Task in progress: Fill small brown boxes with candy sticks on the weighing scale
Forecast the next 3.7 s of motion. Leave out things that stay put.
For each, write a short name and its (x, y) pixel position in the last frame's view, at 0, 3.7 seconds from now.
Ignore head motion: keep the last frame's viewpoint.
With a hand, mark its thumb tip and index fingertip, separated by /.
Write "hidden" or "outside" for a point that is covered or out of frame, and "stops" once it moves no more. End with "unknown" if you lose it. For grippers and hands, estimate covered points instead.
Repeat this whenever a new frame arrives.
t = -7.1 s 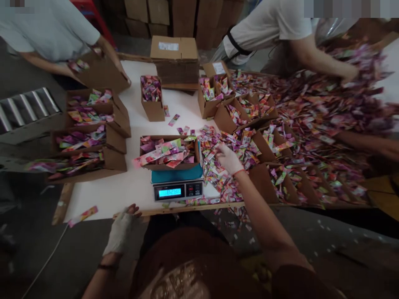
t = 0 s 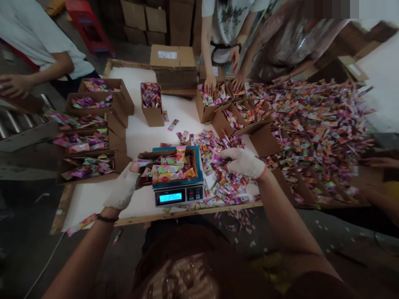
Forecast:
small brown box of candy sticks: (167, 167) (92, 182)
left hand: (144, 161)/(144, 164) (129, 201)/(129, 199)
right hand: (220, 165)/(214, 165) (224, 181)/(220, 175)

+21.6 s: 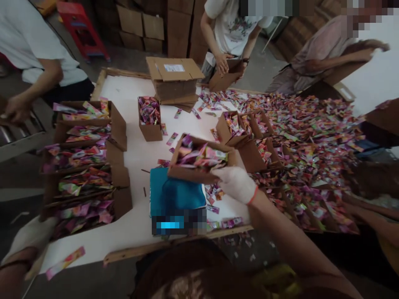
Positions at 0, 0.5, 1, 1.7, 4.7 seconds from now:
small brown box of candy sticks: (201, 159) (184, 195) (182, 193) (182, 193) hidden
right hand: (215, 177)/(208, 176) (209, 194)/(204, 192) (201, 188)/(190, 177) unknown

